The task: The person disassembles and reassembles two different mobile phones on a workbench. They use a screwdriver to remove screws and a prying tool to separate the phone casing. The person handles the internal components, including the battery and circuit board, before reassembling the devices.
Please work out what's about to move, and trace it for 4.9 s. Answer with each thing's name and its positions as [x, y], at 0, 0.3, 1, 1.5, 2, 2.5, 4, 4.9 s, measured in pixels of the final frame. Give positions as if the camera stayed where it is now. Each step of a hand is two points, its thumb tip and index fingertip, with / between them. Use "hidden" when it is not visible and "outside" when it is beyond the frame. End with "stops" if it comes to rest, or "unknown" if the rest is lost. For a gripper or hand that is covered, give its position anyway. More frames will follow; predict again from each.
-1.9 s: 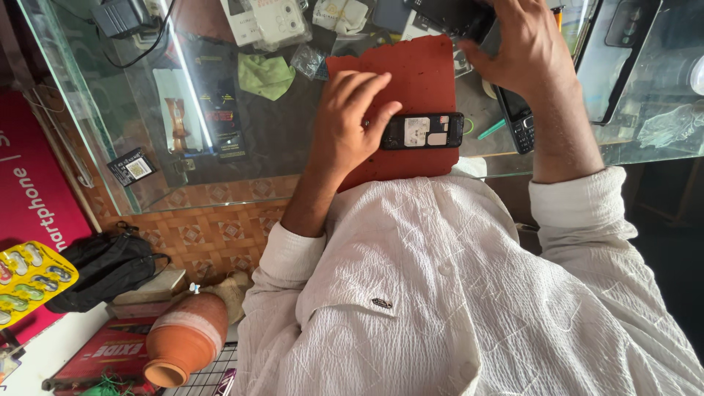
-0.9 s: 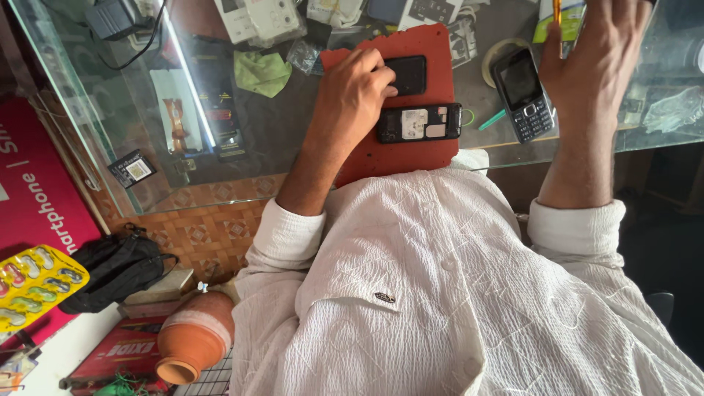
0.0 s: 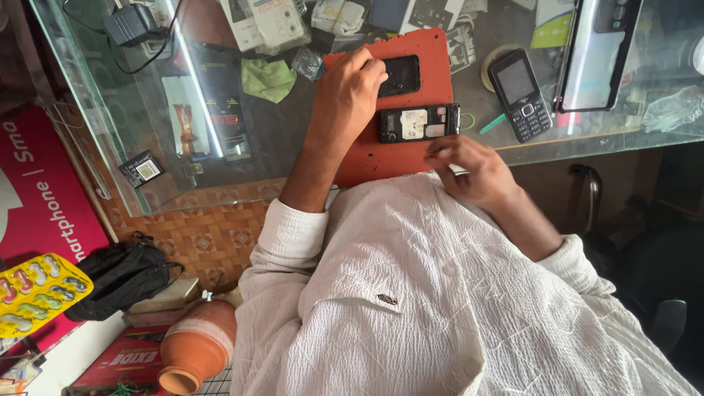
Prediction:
black phone with open back: [419, 123] [419, 123] [419, 123] [419, 123] [419, 123] [419, 123] [409, 111] [415, 112]
orange screwdriver: [451, 123] [432, 143] [392, 129] [379, 144] [364, 137] [359, 110] [366, 107] [487, 59]
left hand: [385, 72]/[375, 73] [392, 66]/[386, 60] [395, 131]/[369, 117] [397, 128]/[369, 111] [392, 115]/[369, 100] [375, 119]/[368, 88] [401, 127]/[362, 91] [379, 108]/[358, 85]
right hand: [437, 161]/[439, 151] [434, 156]/[436, 150] [418, 136]/[462, 137] [416, 135]/[456, 133] [407, 122]/[415, 116] [402, 99]/[406, 88] [384, 98]/[402, 85] [482, 58]/[544, 45]

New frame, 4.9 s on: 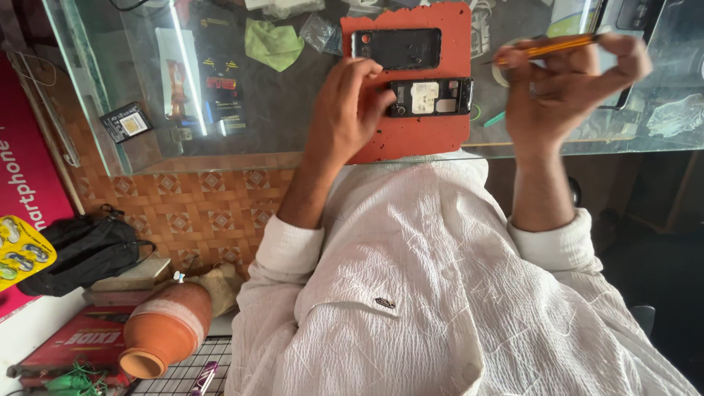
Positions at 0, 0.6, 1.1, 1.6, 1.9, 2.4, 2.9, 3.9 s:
orange screwdriver: [550, 47] [526, 93] [507, 116] [492, 125] [472, 126] [497, 93] [512, 107] [509, 118]
left hand: [394, 93]/[376, 66] [407, 47]/[405, 48] [431, 113]/[415, 87] [438, 120]/[422, 98] [438, 119]/[424, 93] [435, 94]/[460, 64] [452, 106]/[485, 72] [454, 119]/[482, 87]
right hand: [510, 51]/[585, 43] [503, 96]/[570, 81] [483, 120]/[559, 116] [464, 131]/[530, 130] [450, 127]/[495, 124] [485, 101]/[527, 89] [501, 116]/[547, 106] [494, 127]/[537, 119]

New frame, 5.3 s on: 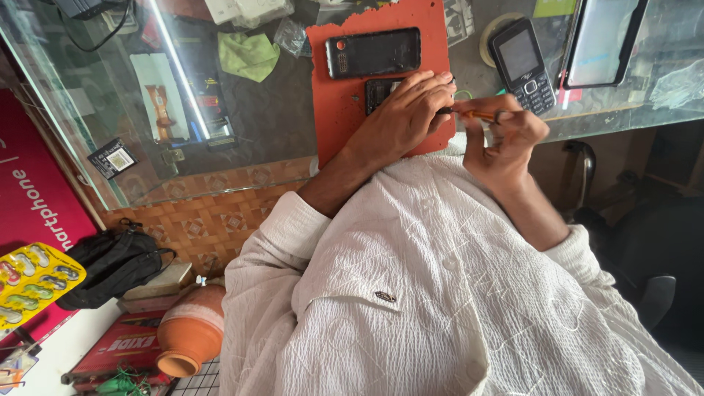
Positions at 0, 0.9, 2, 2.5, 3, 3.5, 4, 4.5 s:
black phone back cover: [373, 53] [373, 53] [373, 53] [373, 53] [373, 36] [378, 34] stops
orange screwdriver: [476, 114] [473, 114] [484, 90] [466, 53] [461, 56] [393, 75] [378, 90] [375, 95]
left hand: [450, 117]/[448, 101] [449, 113]/[448, 99] [402, 126]/[369, 80] [349, 104]/[356, 78] [359, 75]/[357, 60] [394, 125]/[356, 71] [392, 125]/[355, 72] [389, 119]/[346, 70]
right hand: [463, 115]/[501, 119] [456, 108]/[497, 113] [466, 94]/[511, 83] [456, 61]/[505, 32] [453, 64]/[498, 42] [399, 79]/[415, 60] [375, 95]/[386, 87] [376, 97]/[377, 86]

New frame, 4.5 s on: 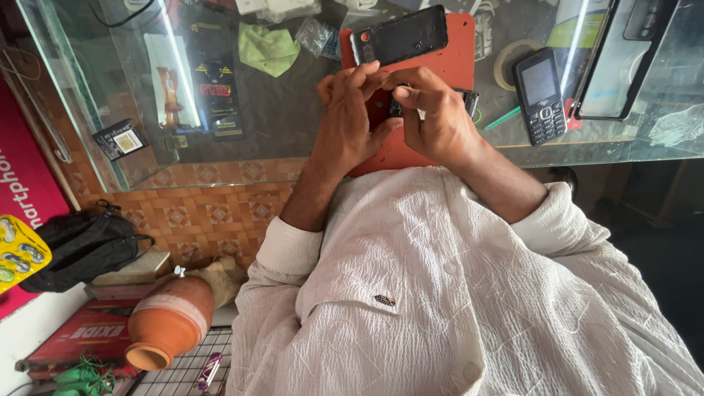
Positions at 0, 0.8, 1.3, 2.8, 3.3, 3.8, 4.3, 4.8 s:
black phone with open back: [431, 105] [413, 94] stops
orange screwdriver: [403, 91] [494, 104] [481, 112] [536, 103] [531, 100] [529, 103] [507, 107] [484, 121]
left hand: [407, 119]/[373, 64] [405, 124]/[378, 80] [408, 119]/[396, 91] [422, 34]/[414, 38] [419, 25]/[409, 25] [424, 34]/[412, 35] [409, 90]/[392, 70] [429, 112]/[409, 86]
right hand: [400, 94]/[409, 82] [485, 107]/[529, 103] [466, 108]/[501, 115] [509, 101]/[575, 110] [507, 99]/[575, 107] [503, 102]/[574, 105] [480, 109]/[553, 108] [456, 119]/[521, 132]

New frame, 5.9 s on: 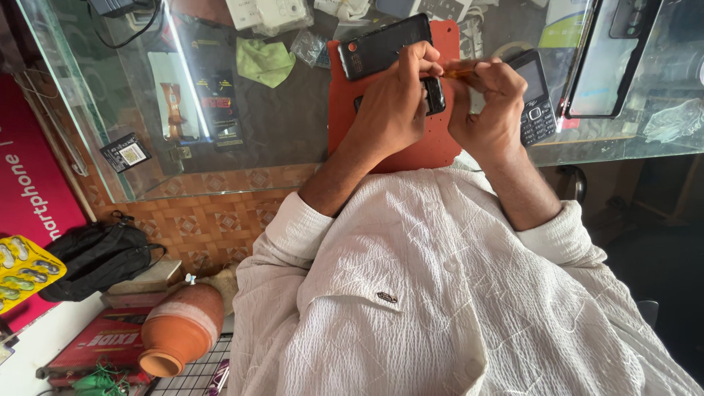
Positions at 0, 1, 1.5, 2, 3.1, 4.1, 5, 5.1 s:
orange screwdriver: [462, 74] [458, 66] [458, 70] [467, 66] [452, 110] [386, 152] [379, 111] [380, 111]
left hand: [427, 96]/[432, 53] [438, 116]/[430, 93] [440, 116]/[430, 93] [410, 74]/[406, 64] [367, 115]/[345, 101] [381, 129]/[358, 109] [364, 130]/[350, 105] [369, 128]/[351, 101]
right hand: [455, 79]/[483, 66] [448, 72]/[483, 53] [441, 69]/[470, 62] [453, 75]/[493, 59] [439, 117]/[492, 107] [389, 146]/[391, 151] [384, 117]/[391, 106] [382, 118]/[390, 113]

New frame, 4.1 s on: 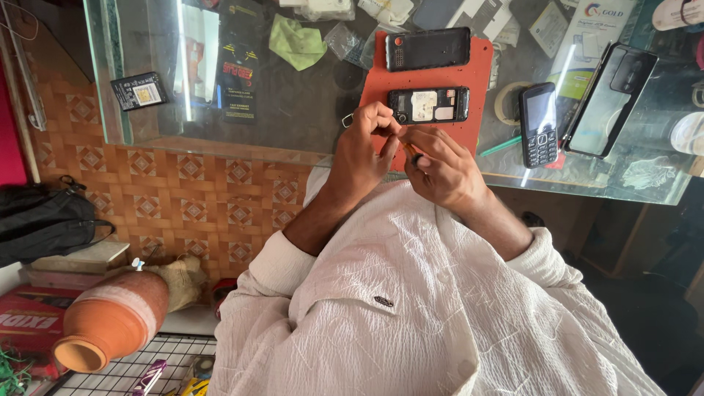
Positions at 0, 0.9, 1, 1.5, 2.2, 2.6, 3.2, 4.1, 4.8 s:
orange screwdriver: [412, 153] [406, 116] [405, 117] [402, 117] [401, 118] [400, 116] [413, 110] [549, 110] [507, 130]
left hand: [399, 135]/[385, 110] [382, 133]/[378, 105] [388, 132]/[380, 101] [394, 120]/[381, 78] [390, 116]/[382, 81] [394, 117]/[378, 83] [380, 105]/[390, 81] [451, 51]/[448, 50] [445, 118]/[428, 91]
right hand: [411, 149]/[424, 150] [407, 123]/[421, 113] [404, 124]/[417, 120] [399, 126]/[413, 121] [388, 122]/[403, 120] [390, 125]/[405, 117] [406, 118]/[433, 113] [527, 108]/[587, 117] [477, 128]/[554, 136]

